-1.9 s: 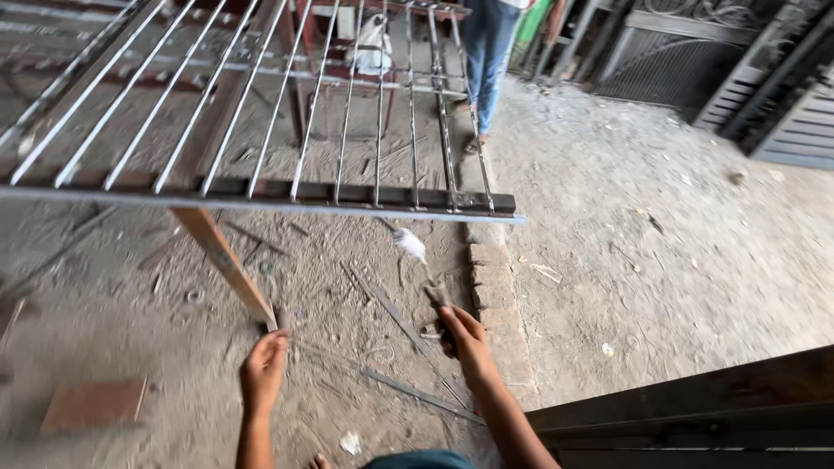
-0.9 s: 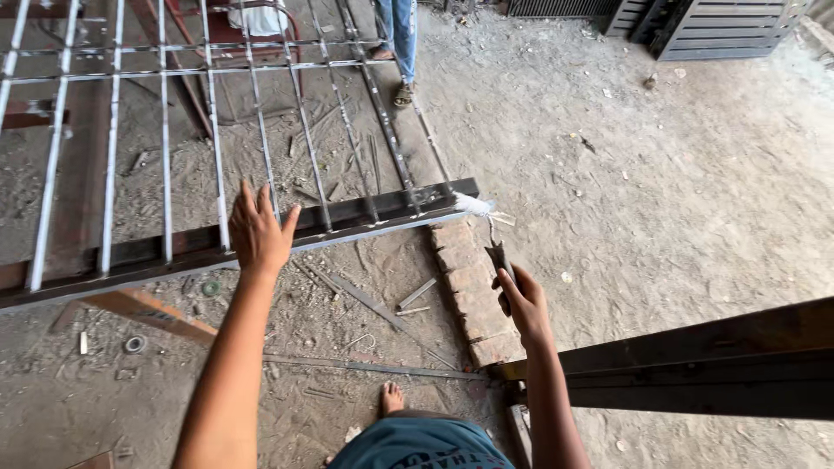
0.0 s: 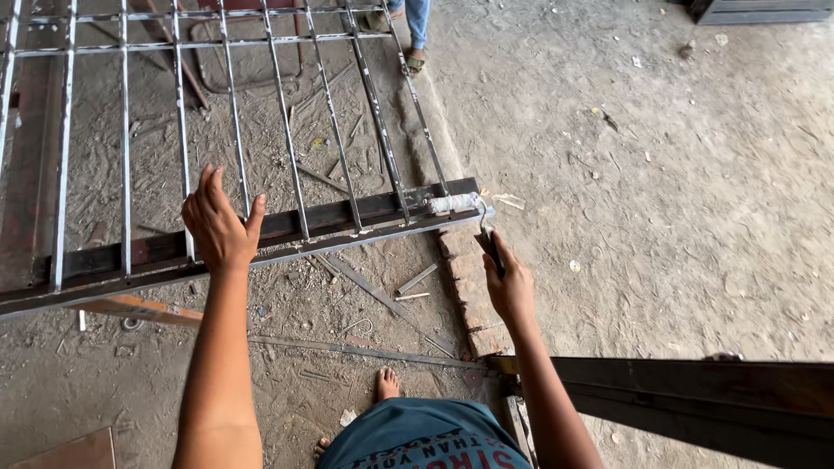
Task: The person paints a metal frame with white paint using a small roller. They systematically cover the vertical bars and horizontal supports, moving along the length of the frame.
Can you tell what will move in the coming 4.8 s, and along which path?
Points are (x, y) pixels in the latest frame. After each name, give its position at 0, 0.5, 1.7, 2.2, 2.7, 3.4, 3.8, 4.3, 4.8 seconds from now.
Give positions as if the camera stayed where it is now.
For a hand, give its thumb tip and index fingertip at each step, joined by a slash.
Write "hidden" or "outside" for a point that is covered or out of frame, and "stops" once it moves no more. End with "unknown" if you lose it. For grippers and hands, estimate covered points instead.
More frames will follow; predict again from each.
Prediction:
small paint roller: (481, 224) (469, 197) (470, 223) (446, 155) (415, 58) (416, 64) (462, 178) (463, 215) (422, 234)
left hand: (261, 195)/(216, 168) (257, 193)/(230, 180) (257, 194)/(248, 185) (254, 174)/(255, 174) (253, 172)/(252, 168) (254, 178)/(254, 175) (265, 184)/(264, 182) (276, 192)/(279, 189) (279, 196)/(281, 193)
right hand: (486, 257)/(494, 231) (474, 226)/(481, 199) (477, 257)/(485, 226) (452, 186)/(460, 158) (421, 87)/(425, 60) (427, 92)/(429, 66) (471, 210)/(479, 186) (466, 253)/(474, 226) (423, 270)/(435, 242)

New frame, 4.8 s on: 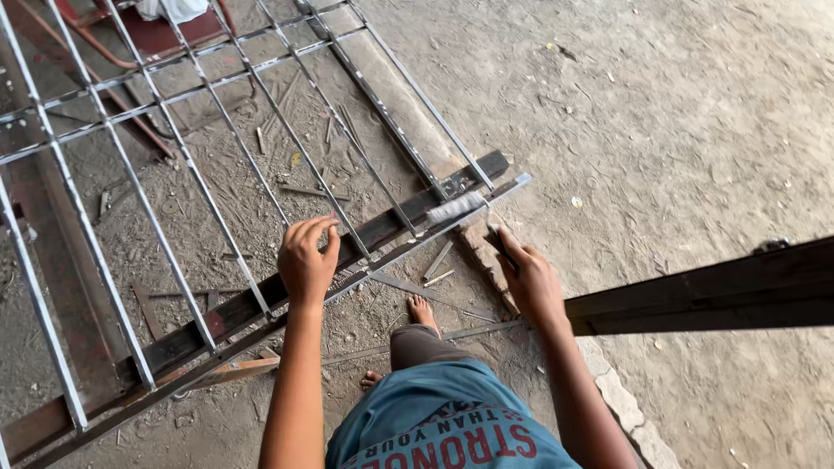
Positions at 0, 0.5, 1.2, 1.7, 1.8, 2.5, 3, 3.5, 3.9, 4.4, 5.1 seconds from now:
small paint roller: (485, 220) (481, 221) (427, 140) (364, 63) (353, 50) (410, 109) (472, 184) (437, 232) (428, 228) (371, 139) (302, 47)
left hand: (331, 227)/(331, 223) (329, 229)/(330, 226) (315, 226)/(313, 220) (297, 218)/(294, 215) (295, 218)/(292, 213) (308, 215)/(300, 208) (309, 218)/(300, 210) (301, 218)/(288, 211) (290, 225)/(289, 211) (289, 224)/(285, 209) (266, 197)/(248, 189)
right hand: (498, 254)/(500, 225) (496, 258)/(497, 228) (445, 171)/(442, 139) (385, 91)/(377, 63) (374, 75)/(363, 48) (431, 135)/(424, 108) (495, 213)/(489, 184) (465, 267)/(462, 235) (451, 267)/(451, 233) (387, 169)/(389, 142) (320, 71)/(319, 51)

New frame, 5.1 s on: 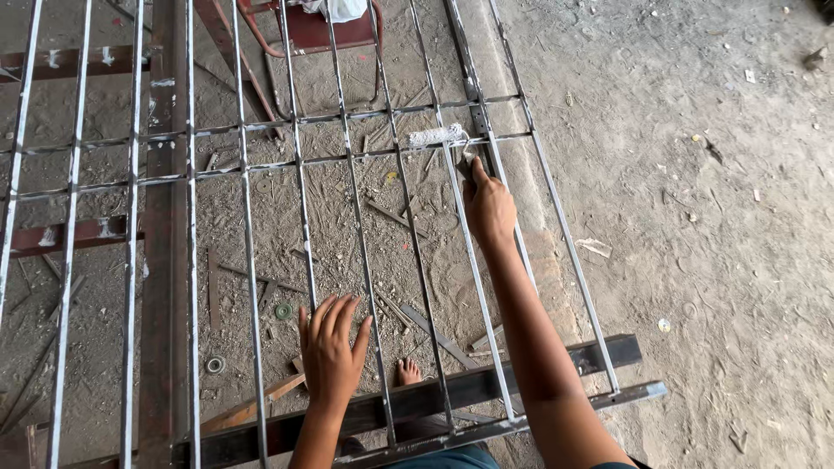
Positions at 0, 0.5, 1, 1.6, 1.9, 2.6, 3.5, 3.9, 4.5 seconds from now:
small paint roller: (460, 149) (491, 295) (524, 448) (490, 452) (459, 355) (406, 160) (488, 432) (477, 412) (428, 237)
left hand: (370, 318)/(354, 298) (349, 312)/(353, 293) (348, 301)/(355, 294) (332, 303)/(331, 284) (319, 299)/(309, 270) (311, 302)/(298, 271) (325, 300)/(312, 270) stops
right hand: (469, 181)/(476, 157) (500, 337)/(516, 306) outside outside (468, 405)/(481, 369) (418, 198)/(423, 169) outside/(509, 456) outside/(497, 439) (441, 277)/(452, 241)

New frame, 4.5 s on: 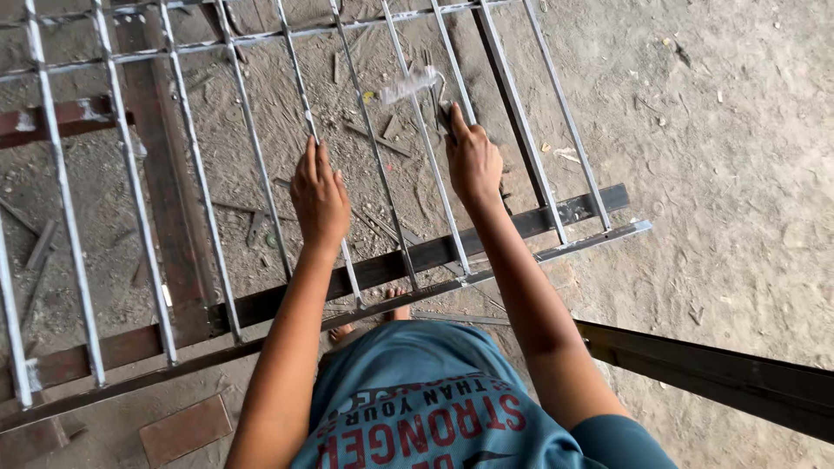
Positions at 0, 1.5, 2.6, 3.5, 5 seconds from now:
small paint roller: (435, 100) (436, 309) (353, 134) (357, 117) (360, 337)
left hand: (337, 173)/(319, 145) (292, 195)/(268, 166) (239, 156)/(228, 137) (253, 159)/(249, 132) (251, 156)/(249, 137)
right hand: (450, 141)/(459, 103) (449, 358)/(470, 345) (367, 173)/(376, 144) (370, 153)/(380, 125) (369, 389)/(382, 355)

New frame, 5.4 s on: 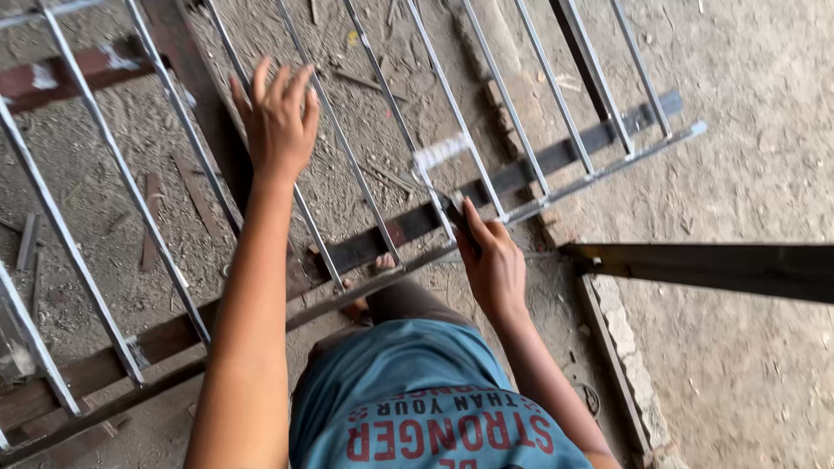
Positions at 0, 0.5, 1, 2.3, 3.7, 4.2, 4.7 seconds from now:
small paint roller: (443, 185) outside (362, 20) (414, 180) (463, 222) (457, 280) (424, 197)
left hand: (312, 87)/(305, 66) (303, 84)/(303, 63) (304, 82)/(294, 63) (292, 83)/(284, 66) (265, 91)/(248, 62) (269, 94)/(251, 61) (255, 96)/(239, 60)
right hand: (457, 232)/(466, 199) (378, 40)/(383, 3) (376, 53)/(382, 33) (421, 225)/(434, 193) (475, 266)/(475, 241) (470, 326)/(461, 320) (431, 235)/(439, 252)

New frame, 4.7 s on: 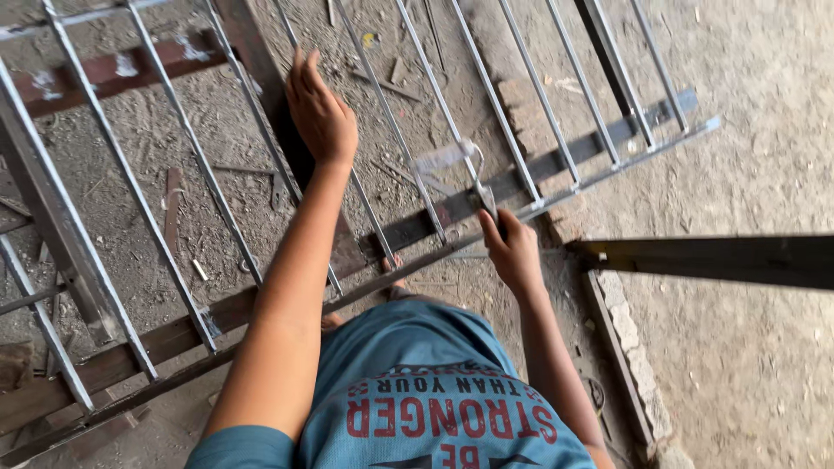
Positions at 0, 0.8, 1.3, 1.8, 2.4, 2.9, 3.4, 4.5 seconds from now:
small paint roller: (474, 180) outside (432, 99) (501, 253) (440, 101) (455, 172) (452, 273) outside
left hand: (320, 85)/(311, 51) (318, 95)/(308, 53) (305, 91)/(294, 48) (310, 98)/(300, 56) (306, 94)/(298, 52) (269, 116)/(260, 107) (270, 205)/(254, 187) (228, 219)/(203, 194)
right hand: (482, 214)/(486, 231) outside/(393, 11) (444, 137)/(459, 149) (513, 291)/(525, 297) (445, 139)/(454, 153) (480, 204)/(470, 214) (477, 307)/(478, 314) (330, 22)/(355, 43)

